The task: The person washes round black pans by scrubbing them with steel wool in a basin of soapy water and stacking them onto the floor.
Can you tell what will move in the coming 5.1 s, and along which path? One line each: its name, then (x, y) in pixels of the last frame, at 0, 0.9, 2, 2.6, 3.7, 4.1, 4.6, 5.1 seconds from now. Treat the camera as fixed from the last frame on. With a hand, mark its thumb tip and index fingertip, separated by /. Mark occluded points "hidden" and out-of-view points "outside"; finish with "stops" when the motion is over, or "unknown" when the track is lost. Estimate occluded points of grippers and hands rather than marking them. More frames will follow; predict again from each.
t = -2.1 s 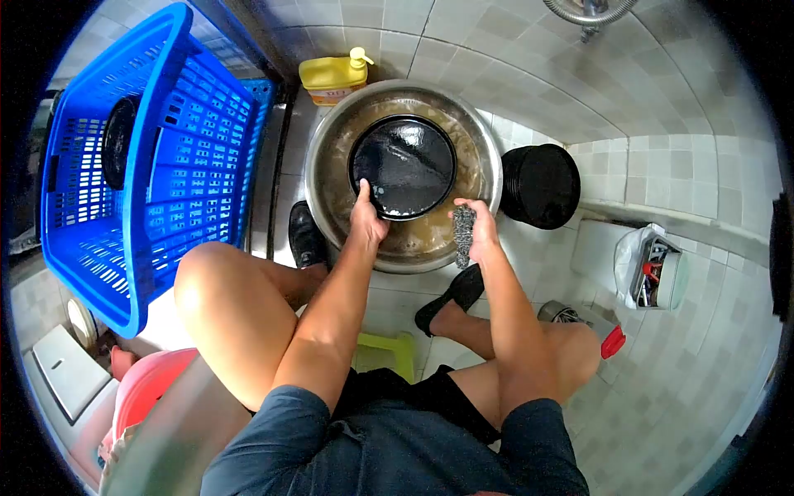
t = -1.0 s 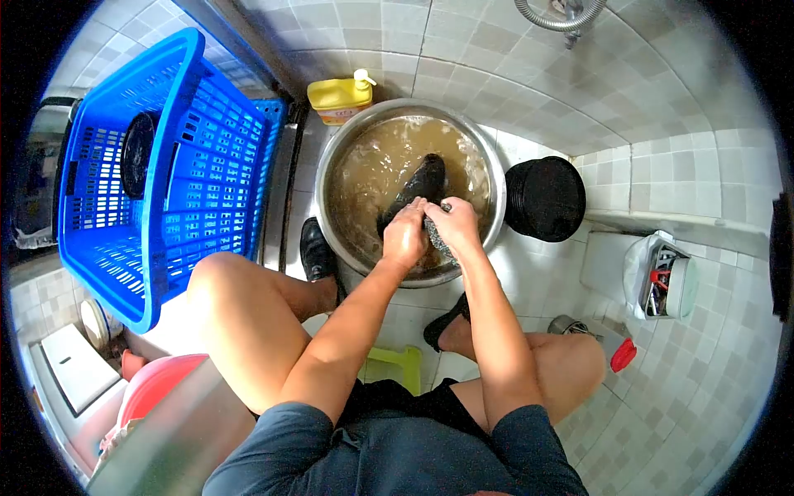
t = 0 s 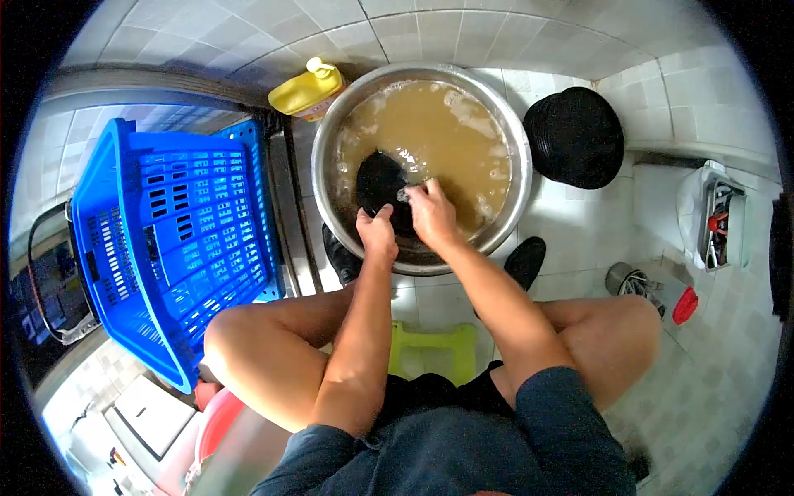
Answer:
round black pan: (387, 192) (400, 214) (410, 202) (410, 212) (430, 214) (407, 212) (434, 229) (407, 203)
steel wool scrubber: (404, 195) (369, 201) (403, 235) hidden hidden (450, 188) (431, 185) (409, 181)
left hand: (388, 205)/(379, 199) (395, 205)/(387, 204) (381, 203)/(383, 198) (385, 202)/(395, 200) (405, 238)/(400, 227) (391, 251)/(377, 230) (417, 260)/(410, 231) (396, 243)/(383, 218)
right hand: (413, 201)/(410, 190) (375, 198)/(375, 193) (414, 243)/(412, 238) (429, 192)/(433, 181) (407, 195)/(410, 184) (459, 194)/(461, 183) (433, 160)/(434, 155) (413, 186)/(420, 180)

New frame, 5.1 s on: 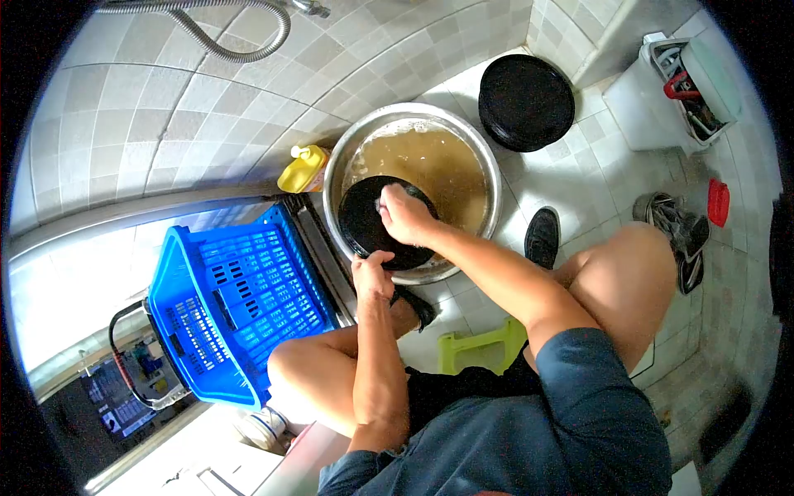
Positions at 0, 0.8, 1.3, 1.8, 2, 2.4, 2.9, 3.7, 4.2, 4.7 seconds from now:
round black pan: (387, 222) (393, 225) (382, 220) (393, 203) (405, 210) (416, 223) (401, 214) (407, 205) (391, 200) (381, 202)
steel wool scrubber: (380, 206) (380, 222) (417, 228) (447, 234) (452, 234) (449, 225) (447, 217) (420, 257) (417, 269) (417, 270)
left hand: (389, 254)/(375, 240) (391, 254)/(382, 243) (385, 252)/(371, 236) (391, 226)/(385, 219) (397, 218)/(393, 214) (391, 214)/(407, 211) (399, 215)/(398, 215) (390, 208)/(379, 191) (368, 203)/(364, 184) (349, 221)/(350, 210)
right hand: (384, 208)/(387, 202) (385, 227)/(389, 222) (431, 204)/(435, 197) (442, 200)/(454, 209) (443, 197)/(458, 206) (441, 197)/(453, 211) (437, 202)/(444, 205) (418, 237)/(424, 242) (418, 248)/(424, 248) (421, 251)/(427, 251)

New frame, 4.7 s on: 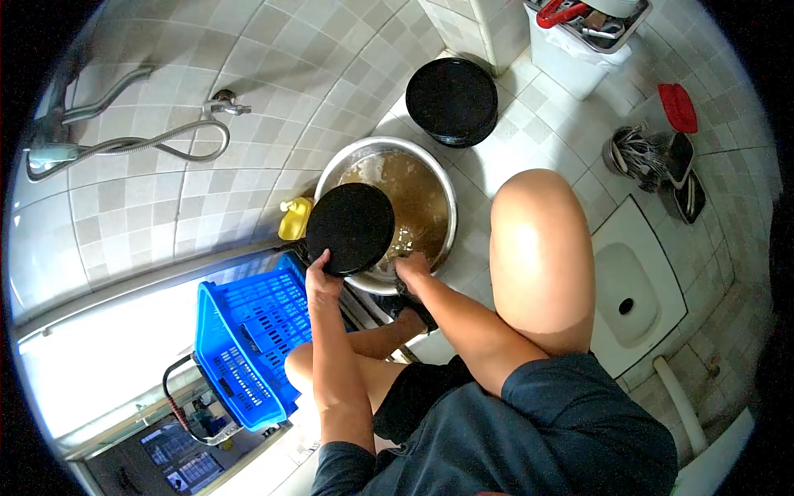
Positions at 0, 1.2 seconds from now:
round black pan: (350, 228) (431, 106)
left hand: (327, 250)/(329, 241) (444, 127)/(444, 126)
right hand: (397, 260)/(407, 260) (370, 237)/(382, 235)

